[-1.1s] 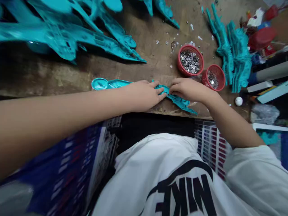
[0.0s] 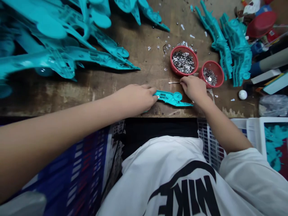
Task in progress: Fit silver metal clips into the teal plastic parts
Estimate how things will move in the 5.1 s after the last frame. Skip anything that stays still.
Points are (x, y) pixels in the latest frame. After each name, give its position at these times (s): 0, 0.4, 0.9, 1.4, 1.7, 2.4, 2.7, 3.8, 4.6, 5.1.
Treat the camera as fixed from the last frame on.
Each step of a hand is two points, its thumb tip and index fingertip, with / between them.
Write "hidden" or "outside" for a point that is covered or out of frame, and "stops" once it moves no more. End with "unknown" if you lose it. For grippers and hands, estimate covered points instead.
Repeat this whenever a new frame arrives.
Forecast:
long teal plastic part: (141, 98) (142, 99) (144, 101) (144, 101) (144, 101) (145, 101) (144, 101) (143, 100) (145, 100) (144, 104)
small thin screwdriver: (178, 83) (167, 93) (167, 95) (166, 97) (166, 97) (179, 84) (177, 87) (180, 84) stops
right hand: (182, 83)/(179, 82) (170, 94)/(168, 96) (169, 96)/(165, 98) (168, 98)/(165, 102) (168, 97)/(163, 103) (170, 79)/(164, 96) (166, 84)/(164, 97) (173, 82)/(170, 96) stops

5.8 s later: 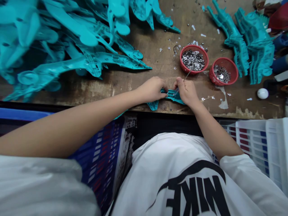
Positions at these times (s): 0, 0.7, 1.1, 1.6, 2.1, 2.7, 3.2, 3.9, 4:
small thin screwdriver: (184, 80) (183, 79) (182, 81) (184, 80) (184, 81) (172, 95) (180, 70) (185, 83) (185, 83)
left hand: (164, 94)/(166, 94) (162, 92)/(165, 96) (162, 93)/(164, 95) (162, 93)/(162, 94) (158, 93)/(159, 87) (156, 100)/(155, 95) (158, 98)/(153, 94) (160, 85)/(155, 87) (160, 74)/(157, 75)
right hand: (178, 75)/(173, 92) (175, 77)/(171, 93) (172, 80)/(170, 96) (174, 77)/(169, 94) (176, 74)/(171, 87) (174, 100)/(172, 101) (183, 78)/(177, 73) (179, 97)/(179, 93) (181, 96)/(181, 93)

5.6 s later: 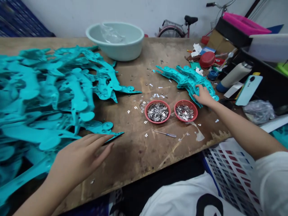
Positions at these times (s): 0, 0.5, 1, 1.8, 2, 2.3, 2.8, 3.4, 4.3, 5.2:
long teal plastic part: hidden hidden hidden hidden hidden hidden (75, 87) (57, 65) (145, 156) (150, 141)
left hand: (110, 145)/(114, 137) (118, 146)/(120, 144) (121, 148)/(121, 146) (121, 148)/(122, 146) (120, 144)/(120, 144) (101, 114)/(88, 104) (93, 96)/(83, 94) (33, 67)/(59, 79) (109, 193)/(114, 163) (131, 160)/(137, 152)
right hand: (192, 96)/(194, 86) (190, 97)/(195, 87) (189, 100)/(194, 87) (189, 102)/(194, 86) (188, 99)/(194, 85) (188, 97)/(193, 84) (187, 96)/(187, 89) (184, 100)/(183, 94) (180, 156)/(165, 140) (184, 112)/(183, 114)

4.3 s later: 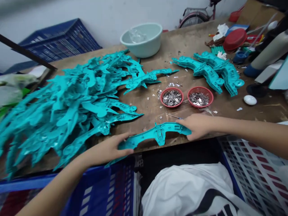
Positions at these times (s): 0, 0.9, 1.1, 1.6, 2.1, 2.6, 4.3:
long teal plastic part: (158, 131) (164, 123) stops
left hand: (132, 149)/(136, 133) (148, 134)/(153, 130) (148, 134)/(154, 130) (151, 136)/(155, 133) stops
right hand: (189, 136)/(176, 122) (198, 98)/(197, 101) (196, 99)/(195, 101) (193, 96)/(190, 96) (188, 107)/(186, 110) (190, 115)/(193, 118) (181, 116)/(181, 117)

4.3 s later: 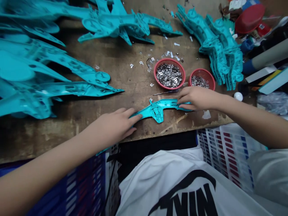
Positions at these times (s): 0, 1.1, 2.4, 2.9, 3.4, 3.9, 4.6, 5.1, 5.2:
long teal plastic part: (156, 109) (137, 110) (119, 103) (121, 103) (121, 103) (121, 102) (120, 104) (115, 111) (115, 112)
small thin screwdriver: (165, 93) (165, 93) (165, 93) (165, 93) (165, 93) (165, 93) (165, 93) (165, 93) (169, 101)
right hand: (179, 104)/(176, 105) (160, 72)/(161, 75) (146, 100)/(140, 103) (143, 101)/(139, 105) (143, 100)/(139, 104) (143, 101)/(140, 105) (156, 90)/(152, 91) (170, 97)/(167, 95) (175, 101)/(171, 99)

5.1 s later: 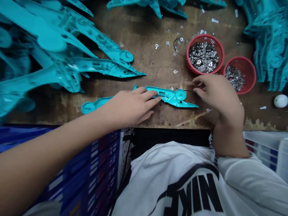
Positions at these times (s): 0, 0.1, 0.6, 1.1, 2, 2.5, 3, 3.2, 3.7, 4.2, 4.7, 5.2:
long teal plastic part: (135, 96) (135, 97) (139, 99) (138, 97) (137, 95) (136, 96) (136, 95) (134, 96) (138, 95) (135, 98) (217, 54) (286, 5)
small thin screwdriver: (191, 91) (191, 93) (171, 97) (171, 101) (169, 87) (169, 89) (172, 91) (175, 89) (186, 80) (192, 84) stops
left hand: (151, 110)/(157, 101) (151, 109)/(153, 104) (156, 107)/(160, 87) (154, 101)/(161, 90) (153, 101)/(161, 89) (153, 101)/(162, 89) (152, 101)/(161, 89) (152, 101)/(161, 89) (153, 101)/(161, 89) (153, 101)/(160, 89) outside (138, 7)/outside
right hand: (193, 90)/(189, 87) (196, 95)/(192, 92) (175, 97)/(170, 95) (174, 96)/(171, 98) (162, 87)/(164, 83) (162, 92)/(163, 91) (165, 94)/(167, 93) (165, 92)/(167, 91) (179, 83)/(174, 75) (165, 107)/(159, 91) (256, 63)/(251, 42) outside

